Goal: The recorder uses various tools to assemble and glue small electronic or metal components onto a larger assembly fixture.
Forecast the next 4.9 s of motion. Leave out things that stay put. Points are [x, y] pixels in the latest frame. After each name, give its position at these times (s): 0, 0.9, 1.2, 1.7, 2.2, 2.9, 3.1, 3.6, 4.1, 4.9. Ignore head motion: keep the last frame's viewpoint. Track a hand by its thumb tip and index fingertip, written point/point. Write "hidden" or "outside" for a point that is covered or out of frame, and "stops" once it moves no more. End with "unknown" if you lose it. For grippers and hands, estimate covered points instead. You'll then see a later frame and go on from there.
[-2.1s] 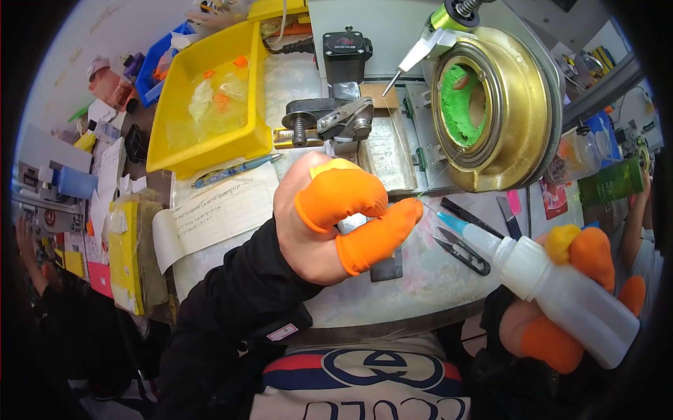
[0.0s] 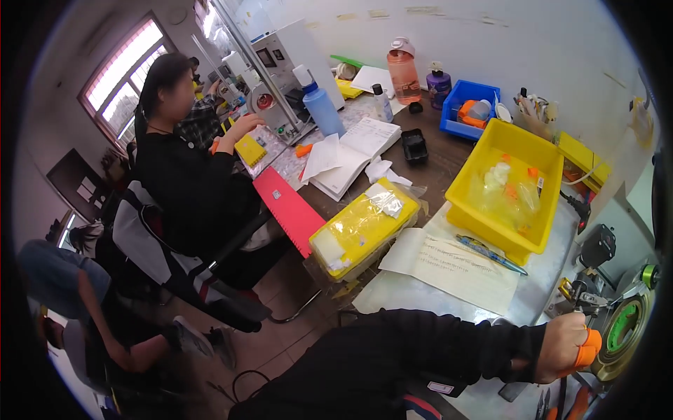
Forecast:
black utility knife: [562, 397] [569, 407] [571, 410] hidden hidden hidden hidden hidden hidden [563, 404]
left hand: [579, 365]/[582, 358] [584, 367]/[582, 359] [560, 364]/[576, 365] [563, 364]/[576, 363] [563, 368]/[567, 360] [561, 364]/[568, 362] [560, 362]/[571, 364] [562, 370]/[562, 362] [574, 356]/[574, 355] [603, 324]/[610, 316]

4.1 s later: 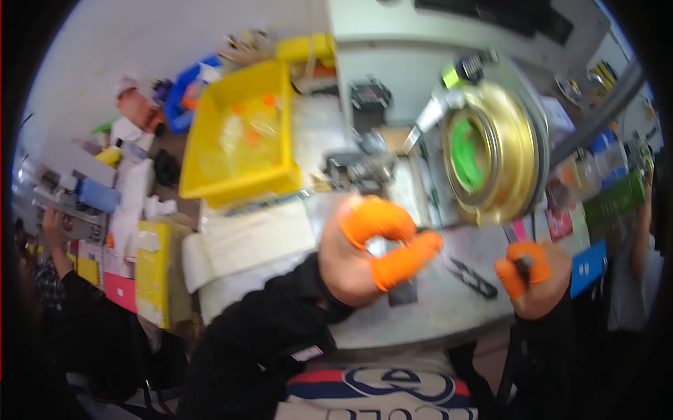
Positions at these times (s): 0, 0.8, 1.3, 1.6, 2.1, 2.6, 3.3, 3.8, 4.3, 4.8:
black utility knife: [523, 269] [492, 267] [477, 266] stops
left hand: [432, 245]/[425, 248] [459, 177]/[463, 164] [459, 184]/[467, 169] [487, 264]/[493, 221] [479, 302]/[492, 287] [470, 298]/[495, 306] [437, 220]/[448, 215] [375, 176]/[368, 161] [420, 204]/[422, 183] [508, 304]/[519, 294]
right hand: [501, 280]/[515, 260] [498, 175]/[492, 163] [504, 180]/[498, 170] [561, 211]/[564, 205] [501, 297]/[509, 294] [498, 299]/[540, 265] unknown

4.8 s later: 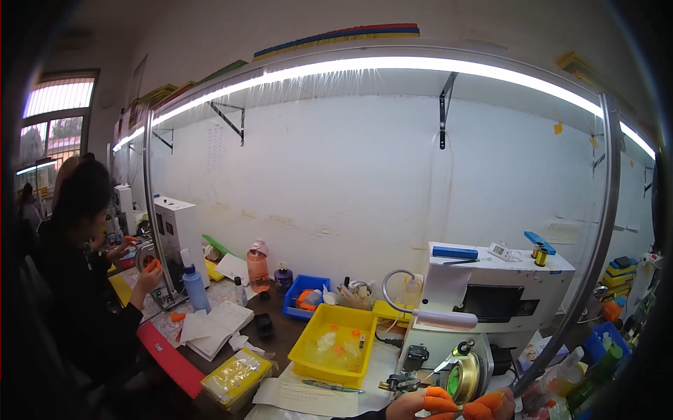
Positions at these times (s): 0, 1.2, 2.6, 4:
left hand: [450, 416]/[453, 409] outside outside outside

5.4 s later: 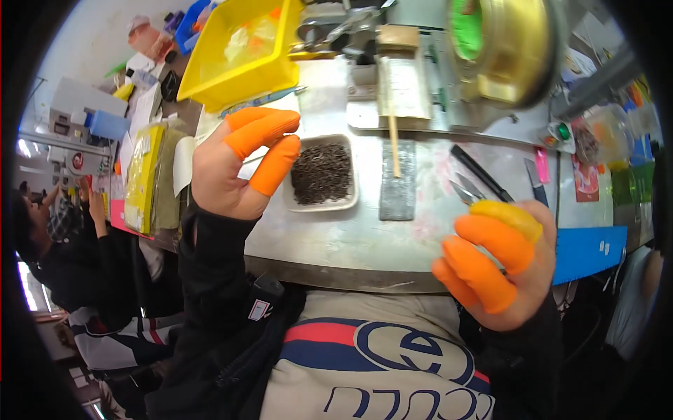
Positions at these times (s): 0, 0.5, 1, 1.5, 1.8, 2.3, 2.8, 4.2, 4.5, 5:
small dark fishing hook: hidden hidden [338, 154] [336, 161] [345, 152] [337, 152] [337, 172] [375, 35] hidden hidden
left hand: [291, 147]/[294, 121] [291, 159]/[293, 134] [310, 178]/[313, 154] [322, 184]/[321, 164] [318, 178]/[323, 155] [316, 177]/[321, 155] [318, 186]/[321, 167] [320, 4]/outside outside outside
right hand: [458, 260]/[460, 242] [355, 180]/[346, 167] [351, 176]/[346, 162] [344, 170]/[342, 158] [353, 169]/[351, 159] [344, 171]/[343, 160] [353, 189]/[345, 163] [396, 66]/[391, 54] [396, 71]/[391, 56] [389, 69]/[384, 55]

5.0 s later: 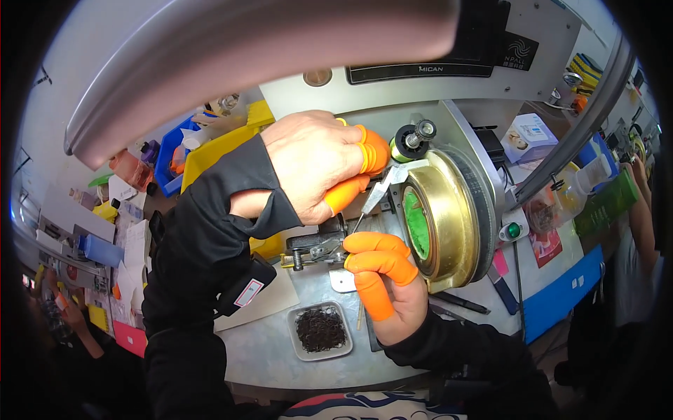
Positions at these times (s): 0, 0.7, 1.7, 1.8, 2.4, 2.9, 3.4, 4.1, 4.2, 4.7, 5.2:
left hand: [357, 181]/[360, 169] [359, 168]/[374, 150] [221, 180]/[228, 162] [223, 174]/[229, 160] [345, 251]/[345, 241] [318, 246]/[327, 212] [318, 244]/[331, 220] [326, 243]/[337, 231] [327, 239]/[339, 231] stops
right hand: [357, 274]/[352, 266] [358, 259]/[355, 251] [351, 350]/[345, 330] [350, 347]/[345, 324] [363, 247]/[360, 237] [363, 239]/[362, 237] [358, 237]/[357, 236] unknown

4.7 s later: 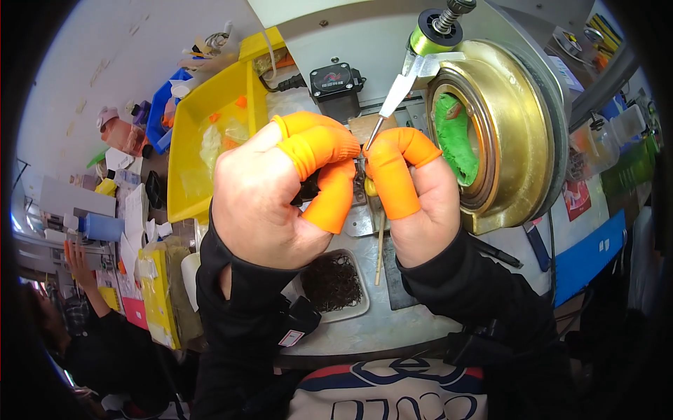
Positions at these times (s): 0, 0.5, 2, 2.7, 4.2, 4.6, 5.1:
left hand: [331, 164]/[348, 146] [329, 158]/[351, 145] [316, 208]/[302, 196] [374, 284]/[367, 267] [542, 329]/[562, 329] [504, 358]/[518, 358] [322, 304]/[287, 271]
right hand: [376, 155]/[370, 150] [374, 152]/[365, 146] [504, 302]/[513, 293] [581, 303]/[589, 297] [555, 317]/[564, 321] [506, 339]/[530, 339] unknown

